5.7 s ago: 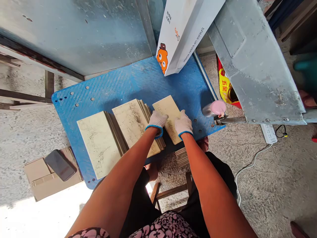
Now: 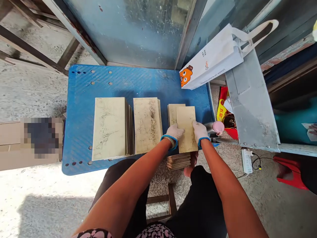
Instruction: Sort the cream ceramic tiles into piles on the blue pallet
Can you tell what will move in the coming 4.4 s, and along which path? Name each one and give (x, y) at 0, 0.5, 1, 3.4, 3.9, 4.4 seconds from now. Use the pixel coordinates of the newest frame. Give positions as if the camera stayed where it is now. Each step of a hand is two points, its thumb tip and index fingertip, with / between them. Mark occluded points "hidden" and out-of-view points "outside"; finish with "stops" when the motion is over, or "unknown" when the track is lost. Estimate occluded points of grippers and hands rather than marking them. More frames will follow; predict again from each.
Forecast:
cream ceramic tile: (187, 129) (180, 123) (179, 123) (180, 126) stops
cream ceramic tile: hidden hidden hidden (188, 198) (196, 168) (186, 129)
left hand: (183, 131)/(182, 129) (180, 125)/(172, 123) (177, 120)/(171, 118) (184, 175)/(177, 177) (192, 147)/(188, 150) (181, 126)/(179, 125)
right hand: (192, 121)/(189, 124) (185, 119)/(184, 122) (187, 117)/(187, 117) unknown

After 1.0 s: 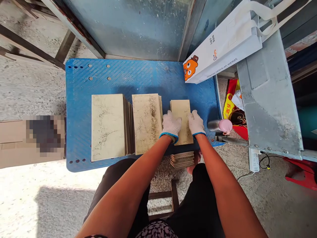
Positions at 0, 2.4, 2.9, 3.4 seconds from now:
cream ceramic tile: hidden (191, 208) (201, 176) (190, 129)
left hand: (179, 118)/(173, 115) (187, 177)/(180, 179) (196, 149)/(191, 151) (184, 125)/(182, 123)

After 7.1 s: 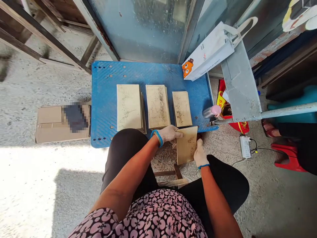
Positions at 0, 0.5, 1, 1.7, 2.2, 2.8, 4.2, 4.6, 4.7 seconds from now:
cream ceramic tile: (187, 145) (196, 122) (187, 110) (181, 109) (181, 109) (182, 107) stops
cream ceramic tile: hidden hidden hidden hidden hidden hidden (182, 146) (182, 155) (183, 155)
left hand: (187, 137)/(180, 139) (190, 119)/(192, 119) (186, 108)/(184, 107) (182, 108)/(174, 107) (182, 111)/(174, 108) (185, 112)/(176, 107) (173, 148)/(169, 143) (173, 161)/(177, 153) (173, 160)/(178, 153)
right hand: (197, 141)/(193, 140) (204, 113)/(200, 119) (193, 103)/(191, 110) (188, 105)/(186, 111) (188, 106)/(186, 110) (190, 107)/(191, 110) (188, 141)/(189, 145) unknown

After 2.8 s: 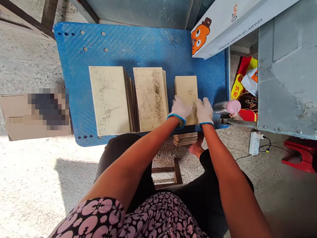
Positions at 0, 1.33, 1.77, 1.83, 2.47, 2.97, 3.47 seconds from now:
cream ceramic tile: hidden (183, 147) (183, 157) (184, 157) (204, 161) (202, 121) (192, 106)
left hand: (191, 107)/(179, 99) (173, 149)/(169, 142) (172, 163)/(177, 153) (173, 163)/(178, 154) (192, 164)/(194, 163) (195, 112)/(190, 121) (191, 100)/(187, 99)
right hand: (198, 101)/(199, 104) (191, 142)/(192, 146) unknown

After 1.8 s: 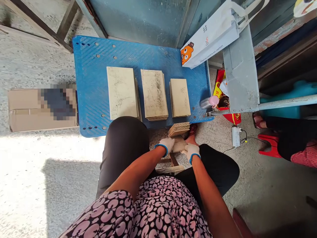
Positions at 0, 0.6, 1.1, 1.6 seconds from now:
cream ceramic tile: (179, 145) (195, 141) (191, 107) (183, 101)
left hand: (169, 149)/(174, 143) (186, 144)/(187, 144) (186, 100)/(183, 107) (183, 96)/(179, 95)

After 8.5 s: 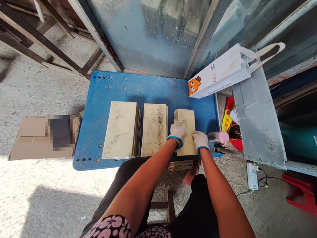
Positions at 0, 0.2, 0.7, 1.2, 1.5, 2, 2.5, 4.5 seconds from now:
left hand: (185, 125)/(179, 122) (186, 126)/(179, 123) (185, 127)/(179, 121) (188, 128)/(180, 117) (189, 133)/(178, 127) (189, 136)/(178, 128) (190, 135)/(177, 127) (166, 189)/(169, 175)
right hand: (192, 133)/(191, 133) (193, 132)/(193, 132) (193, 130)/(191, 131) (192, 129)/(192, 134) (191, 130)/(194, 134) (197, 126)/(198, 131) (191, 131)/(191, 132) unknown

